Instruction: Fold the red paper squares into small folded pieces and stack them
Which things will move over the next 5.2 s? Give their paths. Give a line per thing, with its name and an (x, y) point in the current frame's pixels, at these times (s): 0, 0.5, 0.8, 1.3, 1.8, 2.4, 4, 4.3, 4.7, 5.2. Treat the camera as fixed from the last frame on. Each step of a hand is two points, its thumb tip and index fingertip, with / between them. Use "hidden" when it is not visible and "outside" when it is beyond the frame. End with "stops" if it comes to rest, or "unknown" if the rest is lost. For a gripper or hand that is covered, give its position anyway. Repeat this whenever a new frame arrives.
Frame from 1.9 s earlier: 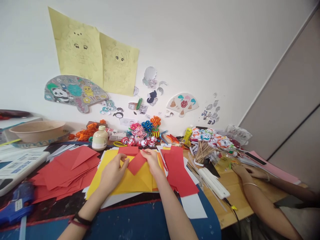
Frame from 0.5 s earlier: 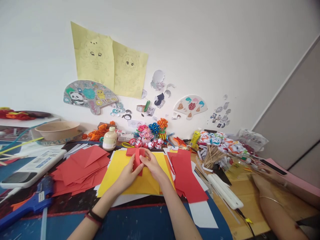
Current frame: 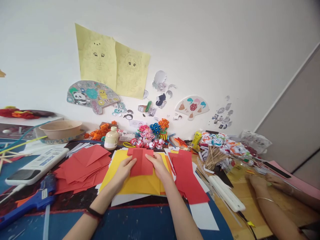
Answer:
red paper square: (142, 163) (137, 174) (134, 180) (135, 183) (136, 177) (136, 175) (137, 159) (136, 157) (137, 156) (136, 154)
left hand: (137, 158)/(139, 158) (138, 159)/(140, 161) (138, 161)/(137, 164) (138, 163)/(138, 167) (137, 159)/(137, 162) (133, 160)/(133, 163) (132, 158)/(133, 158) unknown
right hand: (147, 155)/(144, 153) (142, 160)/(141, 160) (140, 163)/(138, 165) (139, 165)/(139, 169) (140, 160)/(138, 164) (140, 162)/(141, 164) (142, 160)/(142, 157) (140, 163)/(140, 163) (141, 161)/(142, 163) (139, 161)/(139, 162)

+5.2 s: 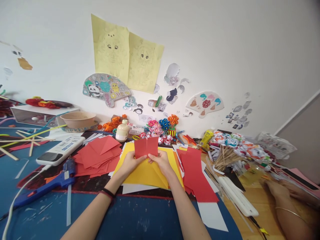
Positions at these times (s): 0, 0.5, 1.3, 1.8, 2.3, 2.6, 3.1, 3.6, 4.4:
red paper square: (146, 147) (148, 148) (148, 149) (149, 147) (139, 142) (148, 145) (145, 147) (146, 152) (146, 156)
left hand: (147, 156)/(147, 154) (147, 157)/(147, 157) (146, 157)/(147, 158) (146, 155)/(146, 155) (142, 149)/(142, 156) (143, 149)/(142, 159) (142, 149)/(141, 150) (139, 151)/(140, 146) (138, 154)/(137, 157)
right hand: (150, 154)/(149, 155) (150, 157)/(148, 159) (149, 158)/(148, 159) (150, 154)/(149, 157) (157, 149)/(156, 154) (154, 149)/(152, 153) (147, 153)/(145, 158) (152, 156)/(152, 160) (151, 158)/(152, 158)

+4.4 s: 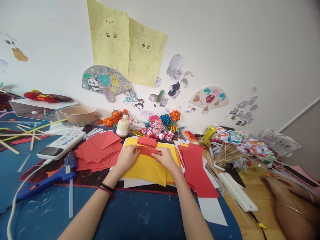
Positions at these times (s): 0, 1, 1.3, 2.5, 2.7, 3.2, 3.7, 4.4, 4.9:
red paper square: (147, 151) (146, 141) (146, 141) hidden hidden hidden hidden hidden hidden
red paper square: hidden hidden (100, 140) (139, 140) (142, 142) (148, 141) (151, 144) (143, 144) (143, 146)
left hand: (139, 150)/(138, 152) (131, 140)/(133, 137) (117, 141)/(119, 138) (136, 138)/(137, 137) (138, 137)/(139, 137) (141, 144)/(143, 140) (151, 153)/(152, 149) (146, 144)/(141, 137) (143, 141)/(143, 140)
right hand: (152, 154)/(153, 153) (157, 139)/(156, 141) (154, 145)/(153, 147) (153, 144)/(156, 141) (155, 140)/(152, 143) (156, 140)/(153, 144) (157, 140)/(154, 137) (153, 143)/(150, 141) (146, 149)/(146, 148)

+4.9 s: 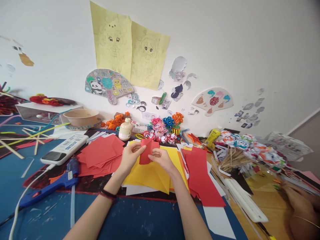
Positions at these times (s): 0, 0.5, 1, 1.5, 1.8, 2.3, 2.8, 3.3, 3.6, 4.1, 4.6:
red paper square: (146, 152) (147, 155) (146, 157) (146, 159) (146, 161) (145, 162) (148, 160) (148, 157) (150, 155) (154, 149) (154, 161)
left hand: (146, 146)/(146, 145) (148, 149)/(148, 147) (149, 150)/(148, 147) (150, 150)/(148, 148) (147, 147)/(147, 149) (144, 146)/(143, 153) (146, 148)/(144, 156) (147, 149)/(144, 157) (148, 150)/(143, 159) (149, 151)/(147, 160) (147, 156)/(144, 163)
right hand: (149, 155)/(149, 153) (154, 148)/(153, 150) (154, 150)/(153, 150) (155, 149)/(153, 152) (153, 151)/(152, 154) (153, 152)/(152, 158) (154, 151)/(154, 155) (156, 149)/(155, 153) (158, 148)/(157, 150) (162, 146)/(161, 147) (158, 151)/(157, 152)

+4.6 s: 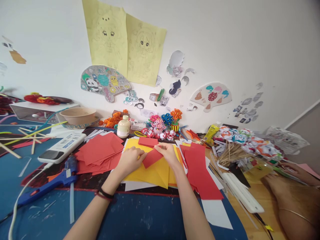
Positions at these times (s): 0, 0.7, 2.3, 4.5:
red paper square: (153, 157) (156, 157) (131, 146) (148, 151)
left hand: (146, 153)/(142, 160) (147, 156)/(144, 161) (127, 139)/(129, 140) (142, 145)/(143, 144)
right hand: (156, 147)/(155, 148) (158, 146)/(159, 149) (152, 153)/(151, 158) (155, 146)/(151, 141)

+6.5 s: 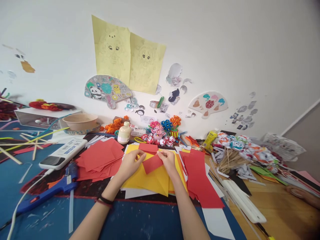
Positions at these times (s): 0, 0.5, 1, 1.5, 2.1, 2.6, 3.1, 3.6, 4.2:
red paper square: (153, 163) (148, 168) (131, 150) (146, 156) (151, 157) (147, 169) (149, 175) (146, 169) (147, 168)
left hand: (145, 155)/(145, 158) (146, 156)/(143, 161) (125, 143)/(125, 146) (140, 149)/(141, 154) (146, 153)/(147, 158) (149, 157)/(145, 160) (149, 159)/(149, 161) (147, 155)/(147, 154) (143, 155)/(141, 156)
right hand: (158, 152)/(159, 157) (150, 160)/(149, 164) (154, 156)/(153, 160) (148, 160)/(147, 149) (157, 151)/(153, 152) (152, 155)/(152, 158) (151, 158)/(150, 163) (151, 155)/(150, 156) (153, 157)/(153, 158)

